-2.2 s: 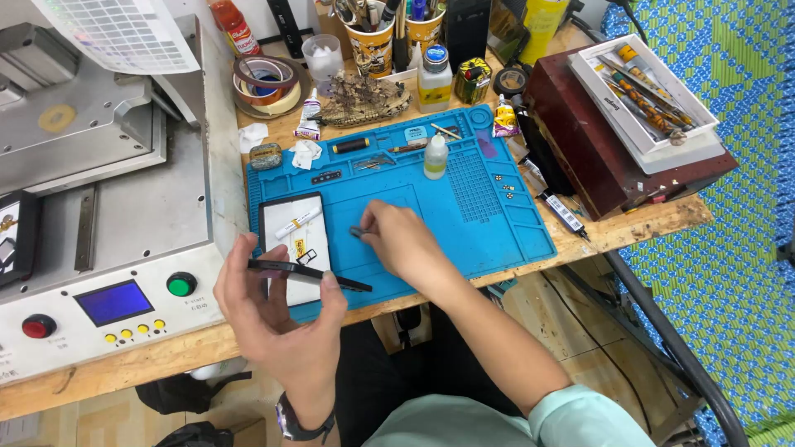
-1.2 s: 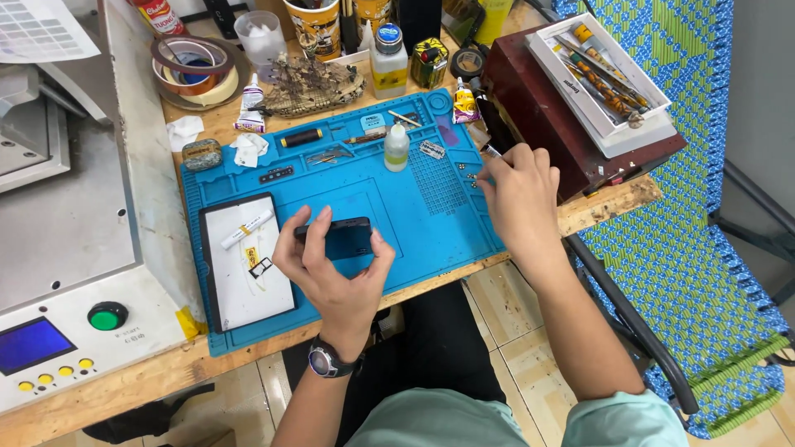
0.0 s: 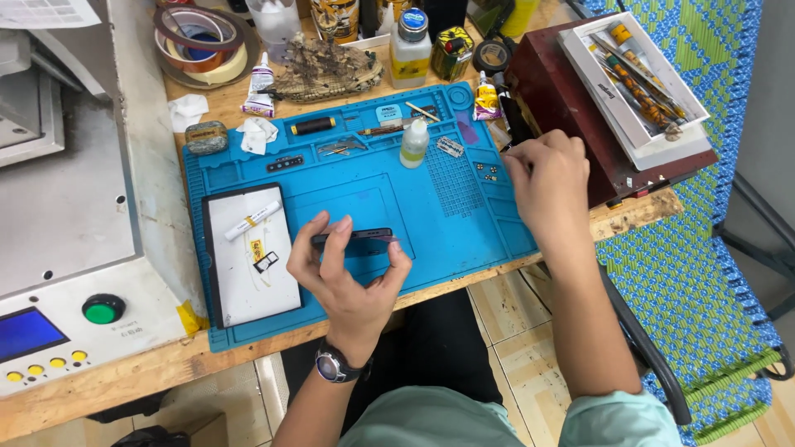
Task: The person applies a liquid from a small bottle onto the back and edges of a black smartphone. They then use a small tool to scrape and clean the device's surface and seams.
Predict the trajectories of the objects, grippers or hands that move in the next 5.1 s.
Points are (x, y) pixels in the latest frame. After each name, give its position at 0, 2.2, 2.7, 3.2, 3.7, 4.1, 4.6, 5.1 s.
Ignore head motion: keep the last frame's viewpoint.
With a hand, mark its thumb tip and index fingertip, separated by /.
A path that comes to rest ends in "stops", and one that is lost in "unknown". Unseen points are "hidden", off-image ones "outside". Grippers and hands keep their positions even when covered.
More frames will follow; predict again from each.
left hand: (388, 239)/(348, 225) (339, 233)/(326, 223) (389, 220)/(374, 226) (386, 225)/(365, 223) (387, 227)/(363, 221) (390, 230)/(367, 221) (387, 237)/(362, 225) (384, 236)/(369, 231)
right hand: (510, 163)/(510, 161) (419, 201)/(413, 219) (399, 221)/(392, 222) (393, 219)/(383, 221) (384, 215)/(381, 220) (389, 220)/(383, 222) (390, 234)/(392, 233) (393, 228)/(389, 224)

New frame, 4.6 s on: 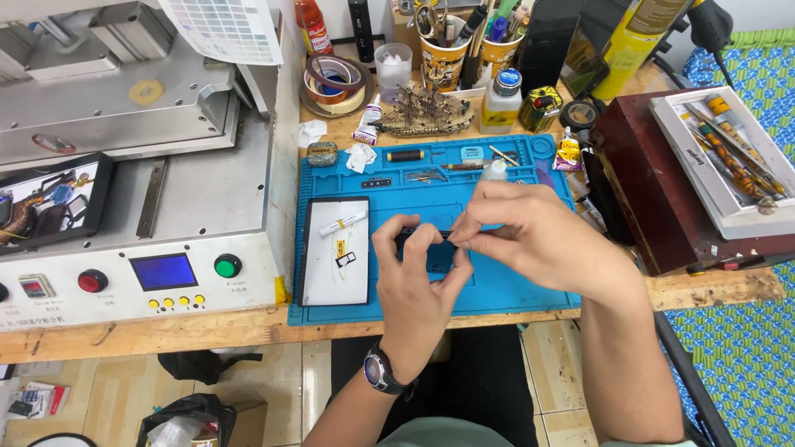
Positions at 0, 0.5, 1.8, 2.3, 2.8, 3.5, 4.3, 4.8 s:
black smartphone: (432, 250) (434, 250) (434, 247) (435, 249) (433, 250) (435, 250) (434, 251) (439, 235)
small squeeze bottle with yellow label: (494, 173) (494, 173) (508, 304) (509, 299) (529, 270) (517, 271) (504, 188) (502, 190)
thin purple plastic pick: (448, 236) (447, 234) (466, 239) (469, 241) (471, 238) (474, 243) (463, 264) (483, 265)
left hand: (455, 251)/(437, 234) (452, 251)/(441, 241) (458, 249)/(443, 239) (461, 251)/(444, 243) (460, 252)/(445, 240) (462, 253)/(446, 244) (461, 254)/(446, 248) (460, 235)/(447, 226)
right hand: (459, 245)/(461, 245) (462, 243)/(459, 237) (483, 305)/(491, 299) (479, 301)/(498, 302) (500, 282)/(543, 275) (491, 286)/(531, 280) (493, 191)/(507, 166) (503, 257)/(497, 244)

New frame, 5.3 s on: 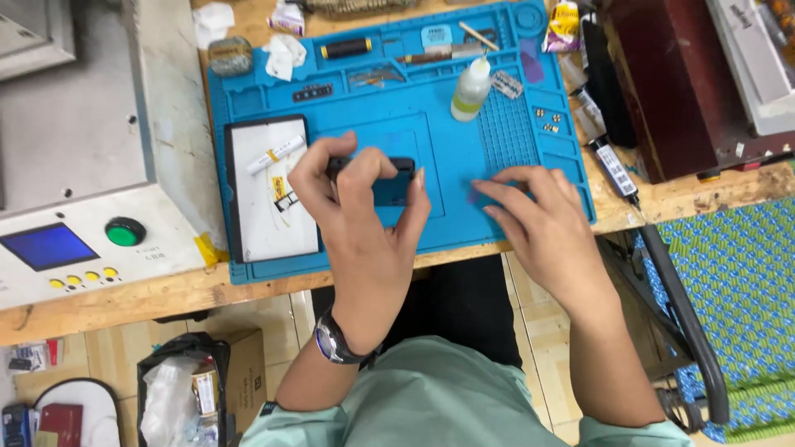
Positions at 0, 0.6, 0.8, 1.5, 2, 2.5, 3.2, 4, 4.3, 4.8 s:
black smartphone: (383, 180) (378, 198) (375, 199) (371, 195) (370, 190) (378, 192) (375, 179) stops
thin purple plastic pick: (476, 194) (481, 182) (480, 185) (444, 208) (410, 202) hidden hidden hidden hidden hidden
left hand: (412, 172)/(388, 171) (414, 193)/(386, 193) (414, 193)/(389, 193) (418, 196)/(392, 193) (408, 207)/(392, 188) (416, 205)/(393, 189) (415, 181)/(398, 174) (410, 185)/(396, 182) (409, 184)/(393, 182) (408, 181)/(385, 188)
right hand: (488, 209)/(479, 184) (471, 198)/(476, 187) (473, 197)/(476, 189) (452, 203)/(451, 196) (427, 200)/(418, 198) (432, 194)/(426, 191) (430, 189)/(431, 184) (428, 190)/(426, 187) (424, 195)/(424, 189) (421, 190)/(427, 189)

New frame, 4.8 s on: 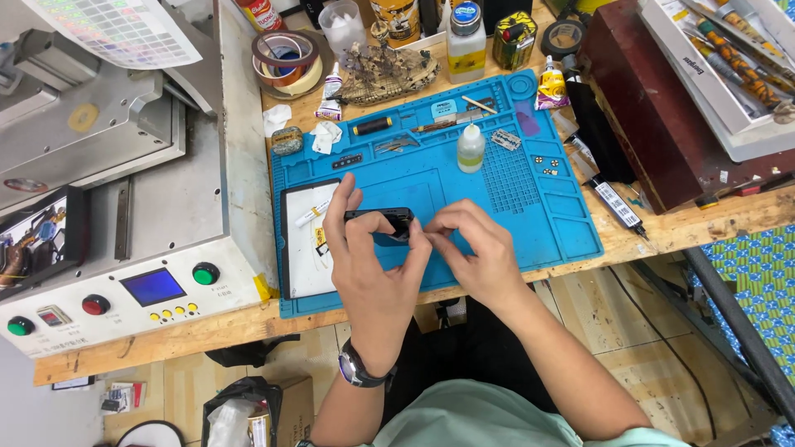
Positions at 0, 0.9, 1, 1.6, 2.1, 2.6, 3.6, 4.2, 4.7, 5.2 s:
black smartphone: (383, 225) (383, 220) (384, 220) (368, 226) (360, 206) (347, 199) (329, 210) stops
small squeeze bottle with yellow label: (470, 149) (470, 149) (470, 149) (470, 149) (470, 149) (450, 266) (489, 190) (486, 176) stops
thin purple plastic pick: hidden hidden hidden (406, 239) (395, 221) (381, 208) (361, 222) (396, 232) hidden hidden
left hand: (409, 224)/(390, 230) (410, 219)/(384, 232) (409, 217)/(383, 232) (358, 206)/(329, 213) (343, 167)/(320, 166) (339, 163)/(318, 168) (324, 177)/(311, 179) (339, 185)/(311, 185) stops
right hand: (426, 231)/(430, 230) (429, 237)/(432, 237) (428, 236)/(431, 234) (476, 208)/(464, 204) (456, 166)/(471, 132) (424, 269)/(431, 248) (460, 201)/(476, 176) (400, 232)/(403, 223) (396, 222)/(398, 225) (399, 222)/(402, 233)

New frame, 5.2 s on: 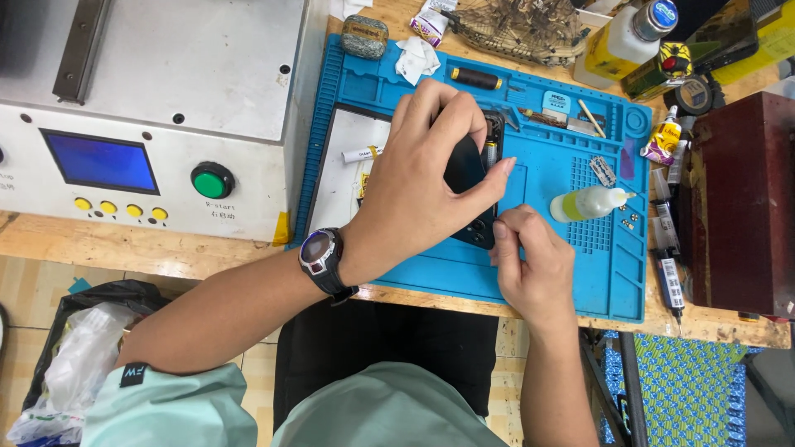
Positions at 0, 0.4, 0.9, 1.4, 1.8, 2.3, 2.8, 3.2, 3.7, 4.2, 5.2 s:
black smartphone: (475, 180) (474, 178) (487, 176) (501, 175) (499, 174) (499, 174) (495, 176) (485, 175) (482, 173) (483, 173) (462, 171)
left hand: (503, 160)/(472, 150) (505, 157)/(474, 147) (513, 152)/(477, 151) (514, 147)/(479, 143) (513, 144)/(476, 143) (514, 145)/(476, 146) (509, 144)/(470, 141) (503, 140)/(463, 140) (502, 139)/(461, 138) (506, 142)/(465, 138) (485, 137)/(445, 120)
right hand: (503, 223)/(498, 235) (501, 224)/(497, 236) (502, 227)/(499, 237) (505, 231)/(503, 241) (507, 233)/(505, 242) (508, 235)/(508, 249) (506, 238)/(503, 250) (503, 230)/(502, 231) (504, 232)/(498, 235) (503, 232)/(499, 241) (622, 230)/(656, 231)

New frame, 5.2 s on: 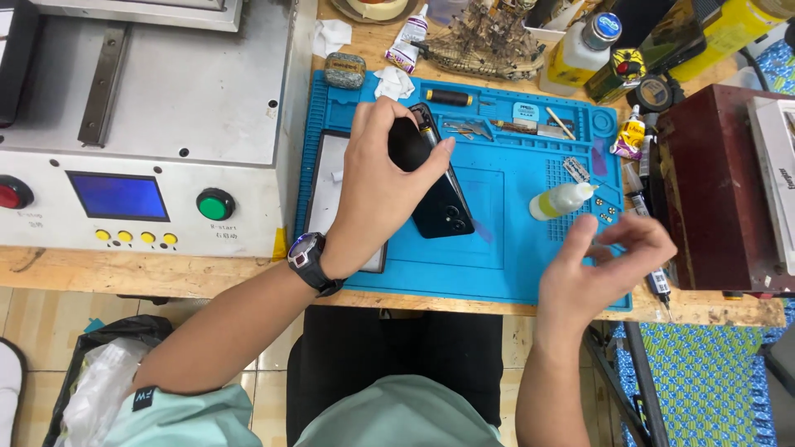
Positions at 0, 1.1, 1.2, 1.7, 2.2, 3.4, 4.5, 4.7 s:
black smartphone: (434, 176) (437, 180) (437, 180) (440, 181) (442, 181) (450, 181) stops
small squeeze bottle with yellow label: (560, 201) (480, 302) (479, 302) (541, 260) (568, 197) stops
left hand: (450, 145)/(414, 133) (456, 157)/(424, 143) (457, 157)/(425, 143) (458, 159)/(427, 140) (461, 159)/(432, 146) (470, 167)/(444, 151) stops
right hand: (587, 217)/(616, 215) (479, 271)/(461, 281) (478, 271)/(462, 282) (544, 251)/(542, 235) (513, 251)/(526, 233) (482, 237)/(488, 252) stops

